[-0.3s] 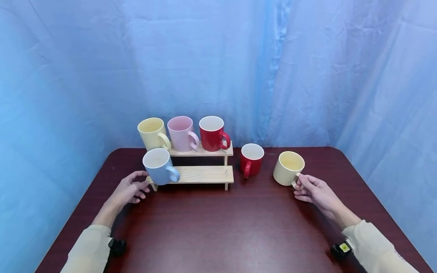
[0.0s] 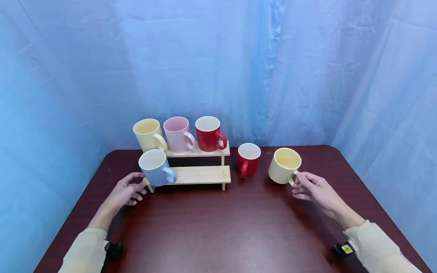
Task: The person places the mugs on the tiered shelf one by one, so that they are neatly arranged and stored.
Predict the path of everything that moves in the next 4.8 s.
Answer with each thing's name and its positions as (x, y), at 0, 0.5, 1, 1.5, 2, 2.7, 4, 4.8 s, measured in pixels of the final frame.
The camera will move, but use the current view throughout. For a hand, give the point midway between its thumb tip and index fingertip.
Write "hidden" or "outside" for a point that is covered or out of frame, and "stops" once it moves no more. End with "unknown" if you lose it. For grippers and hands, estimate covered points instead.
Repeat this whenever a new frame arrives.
pale yellow mug: (284, 165) (269, 164) (230, 161) (200, 162) (188, 164) (183, 167) stops
right hand: (298, 180) (290, 177) (250, 171) (218, 169) (205, 171) (201, 171) (224, 166) (250, 169)

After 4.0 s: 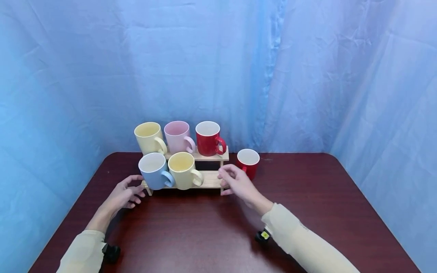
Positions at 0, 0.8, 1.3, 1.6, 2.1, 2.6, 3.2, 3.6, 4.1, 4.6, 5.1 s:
red mug with white inside: (247, 164) (247, 164) (248, 164) (248, 165) (251, 168) (251, 168) (251, 167) (248, 168) (240, 167) (219, 169) (210, 170)
right hand: (222, 170) (248, 174) (244, 176) (247, 179) (257, 179) (258, 179) (257, 178) (258, 179) (255, 180) (236, 179) (228, 178)

